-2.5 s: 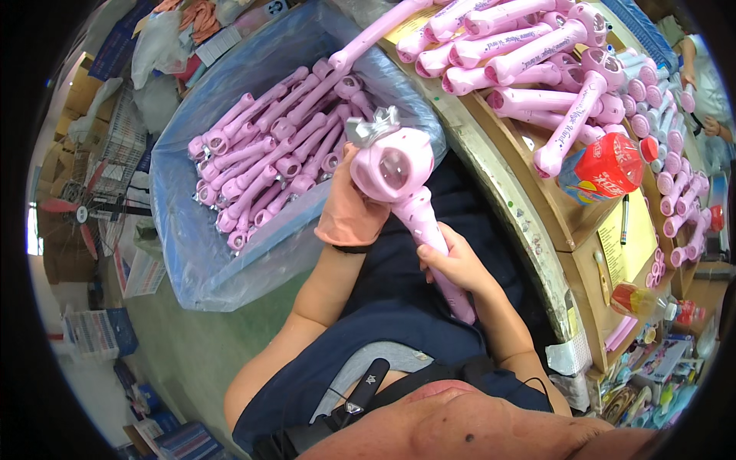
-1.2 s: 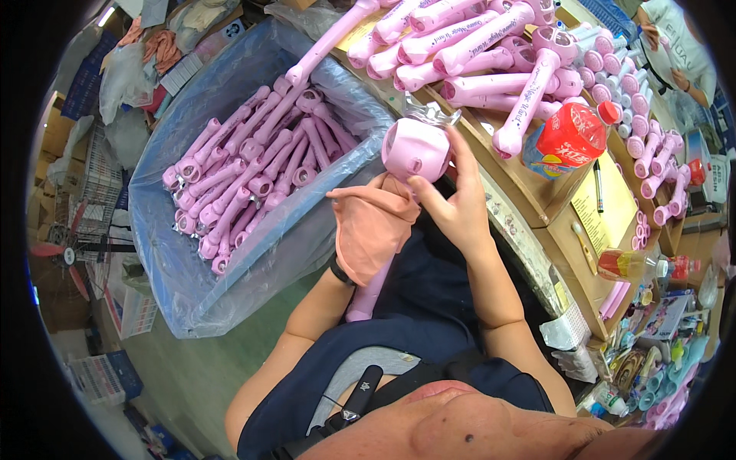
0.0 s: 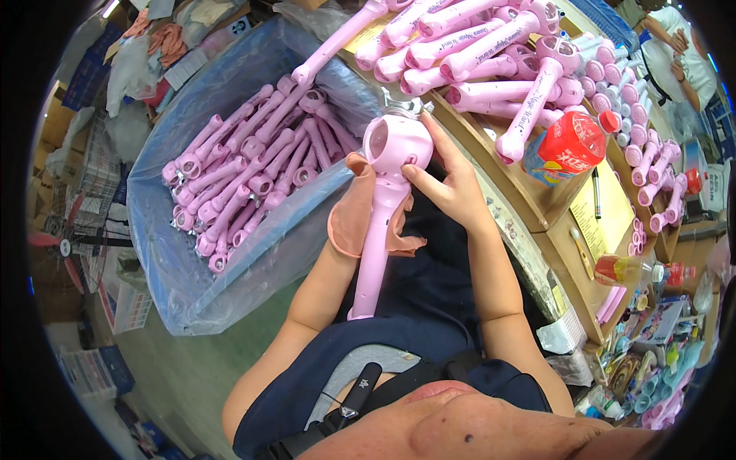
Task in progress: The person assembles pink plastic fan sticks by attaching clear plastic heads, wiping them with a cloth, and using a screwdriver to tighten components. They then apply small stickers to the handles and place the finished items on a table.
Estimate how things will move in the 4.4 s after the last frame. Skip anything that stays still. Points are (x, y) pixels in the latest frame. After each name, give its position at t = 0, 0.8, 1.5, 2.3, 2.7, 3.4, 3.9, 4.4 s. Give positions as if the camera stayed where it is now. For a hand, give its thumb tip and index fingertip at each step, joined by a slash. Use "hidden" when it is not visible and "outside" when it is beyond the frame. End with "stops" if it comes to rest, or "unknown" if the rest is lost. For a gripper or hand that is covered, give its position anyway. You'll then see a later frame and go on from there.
pink wand with silver crown: (385, 205) (384, 203) (348, 166) (486, 6) stops
peach wiping cloth: (352, 216) (351, 217) (329, 200) (344, 242) (344, 245) (377, 238) (415, 223) (401, 210)
plastic bottle with red and blue label: (566, 147) (566, 147) (566, 147) (566, 147) (566, 147) (564, 152) (512, 145) (565, 148)
left hand: (383, 170)/(406, 169) (363, 162)/(411, 190) (373, 170)/(371, 164) (378, 239)/(374, 231) (365, 220)/(362, 219) (402, 239)/(394, 242) (463, 215)/(467, 211) (413, 175)/(424, 180)
right hand: (407, 168)/(426, 116) (433, 153)/(425, 126) (389, 247)/(398, 201) (446, 18)/(482, 2) (458, 34)/(487, 18) (540, 164)/(595, 144) (503, 174)/(480, 167) (544, 150)/(592, 140)

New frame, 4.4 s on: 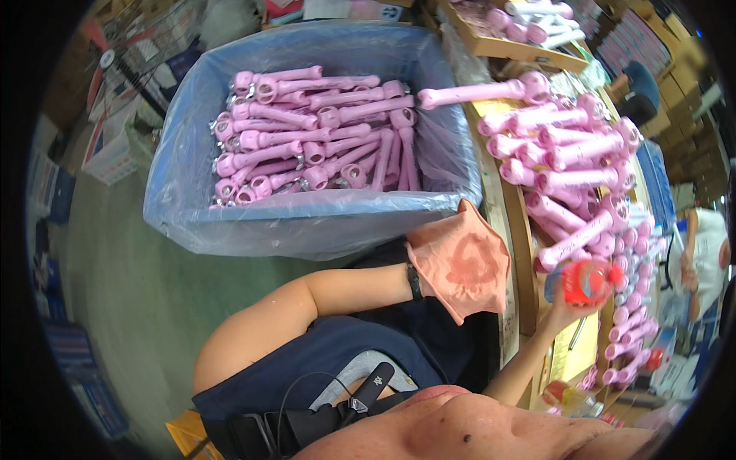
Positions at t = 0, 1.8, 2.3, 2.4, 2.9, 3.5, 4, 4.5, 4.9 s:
peach wiping cloth: (462, 262) (214, 135) (375, 182) (364, 165) (381, 244) (376, 291) (383, 295) (398, 275) (389, 192)
pink wand with silver crown: hidden (252, 135) (385, 165) (388, 178) (418, 172) (496, 220) (505, 231) (501, 234) (427, 257)
left hand: (489, 242)/(493, 250) (210, 103)/(225, 108) (411, 179)/(411, 178) (402, 152)/(407, 156) (423, 243)/(417, 230) (412, 294)/(415, 294) (430, 278)/(426, 296) (427, 252)/(429, 269) (443, 178)/(442, 171)
right hand: (567, 277)/(604, 287) (303, 173)/(306, 149) (392, 267)/(398, 246) (389, 282)/(412, 259) (460, 261)/(455, 254) (564, 195)/(542, 169) (570, 222)/(533, 186) (527, 206)/(505, 195) (412, 268)/(446, 243)

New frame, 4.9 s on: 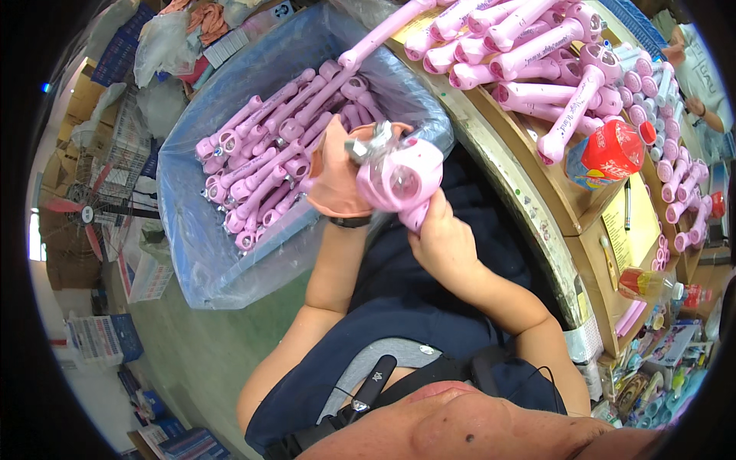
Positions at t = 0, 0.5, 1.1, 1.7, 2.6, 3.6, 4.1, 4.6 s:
peach wiping cloth: (336, 175) (371, 212) (357, 198) (371, 207) (368, 196) (358, 192) (369, 199) (390, 209)
pink wand with silver crown: (415, 210) (411, 205) (426, 225) (425, 214) (426, 208) (429, 213) (435, 220) (434, 202)
left hand: (375, 131)/(378, 123) (405, 165)/(385, 141) (365, 156)/(407, 144) (398, 171)/(387, 143) (392, 166)/(387, 141) (412, 180)/(412, 145) (372, 149)/(406, 137) (349, 151)/(434, 148)
right hand: (415, 225)/(433, 184) (418, 217)/(430, 188) (424, 244)/(403, 228) (417, 222)/(418, 218) (421, 218)/(433, 206) (427, 224)/(419, 223) (452, 205)/(413, 236) (435, 219)/(423, 222)

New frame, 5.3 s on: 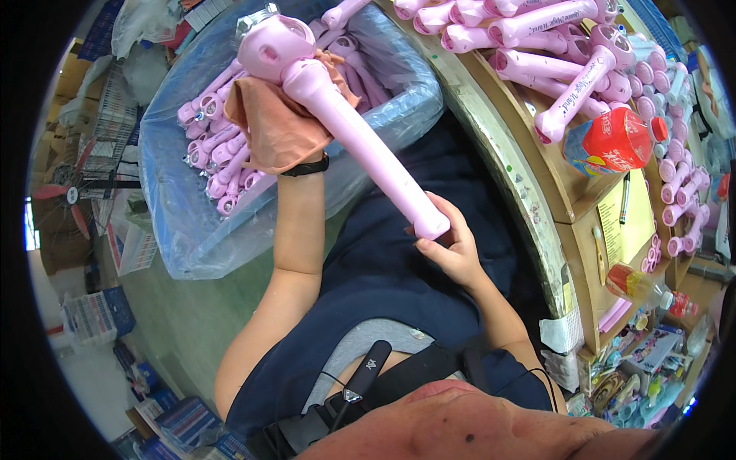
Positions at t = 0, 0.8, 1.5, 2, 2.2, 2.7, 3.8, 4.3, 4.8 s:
peach wiping cloth: (281, 127) (329, 146) (359, 155) (370, 164) (360, 159) (367, 155) (370, 141) (374, 143) (376, 145)
pink wand with silver crown: (338, 118) (382, 141) (400, 159) (410, 164) (403, 163) (409, 166) (394, 155) (405, 157) (407, 160)
left hand: (259, 63)/(324, 52) (346, 91)/(390, 83) (401, 111)/(412, 125) (420, 130)/(410, 127) (401, 120)/(427, 136) (406, 121)/(421, 131) (368, 91)/(438, 115) (397, 92)/(461, 128) (395, 95)/(456, 128)
right hand: (417, 248)/(424, 198) (394, 222)/(398, 200) (424, 107)/(447, 59) (430, 113)/(460, 77) (455, 110)/(449, 77) (433, 117)/(457, 79) (590, 274)/(584, 289) (602, 292)/(593, 304) (597, 320)/(603, 310)

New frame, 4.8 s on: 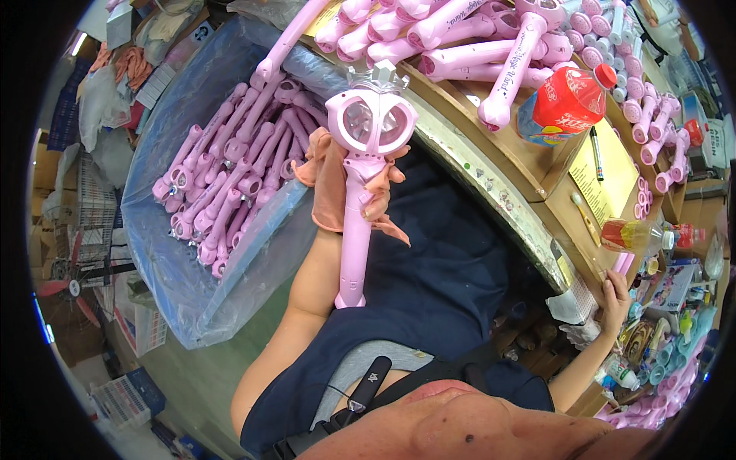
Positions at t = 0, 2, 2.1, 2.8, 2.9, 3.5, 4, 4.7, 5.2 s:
peach wiping cloth: (329, 184) (331, 187) (333, 187) (341, 194) (341, 193) (342, 199) (372, 211) (368, 201) (379, 198)
pink wand with silver crown: (361, 190) (380, 191) (382, 191) (394, 195) (395, 196) (401, 195) (432, 204) (419, 192) (451, 194)
small red-handled screwdriver: hidden (453, 194) (454, 193) (458, 184) (453, 190) (452, 191) (477, 224) (582, 225) (582, 225)
left hand: (334, 131)/(400, 145) (346, 140)/(406, 172) (348, 141)/(408, 174) (372, 152)/(411, 185) (373, 154)/(411, 183) (386, 167)/(404, 181) (422, 210)/(428, 196) (394, 147)/(424, 139) (389, 165)/(420, 136)
right hand: (604, 281)/(608, 269) (465, 209)/(475, 197) (461, 209)/(471, 196) (462, 197)/(471, 186) (459, 199)/(467, 190) (463, 196)/(462, 197) (485, 215)/(472, 231) (432, 225)/(421, 209) (433, 197)/(423, 197)

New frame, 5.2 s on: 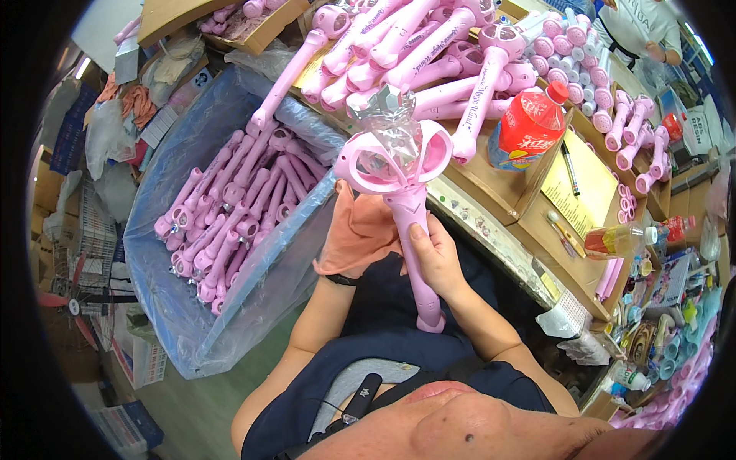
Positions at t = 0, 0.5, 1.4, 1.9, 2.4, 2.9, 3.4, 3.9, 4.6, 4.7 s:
peach wiping cloth: (359, 230) (347, 224) (346, 232) (331, 221) (288, 223) (308, 234) (300, 220) (269, 175) (245, 120) (238, 122)
pink wand with silver crown: (411, 216) (387, 217) (384, 219) (369, 213) (325, 209) (488, 81) (476, 91) stops
pink wand with round open head: (290, 74) (290, 74) (290, 74) (290, 74) (290, 74) (290, 74) (290, 74) (290, 74) (276, 59) (266, 61)
left hand: (365, 200)/(392, 174) (345, 167)/(397, 160) (318, 178)/(388, 156) (331, 173)/(352, 148) (332, 175)/(304, 159) (284, 207)/(304, 187) (304, 198)/(295, 186) (293, 176)/(273, 172) (239, 83)/(243, 91) (231, 85)/(234, 88)
right hand: (409, 227)/(401, 229) (396, 235)/(393, 233) (394, 238)/(394, 229) (377, 268)/(392, 235) (370, 288)/(377, 256) (478, 67)/(470, 74) (448, 129)/(443, 121) (307, 91)/(307, 80) (310, 88)/(315, 85) (305, 82)/(310, 80)

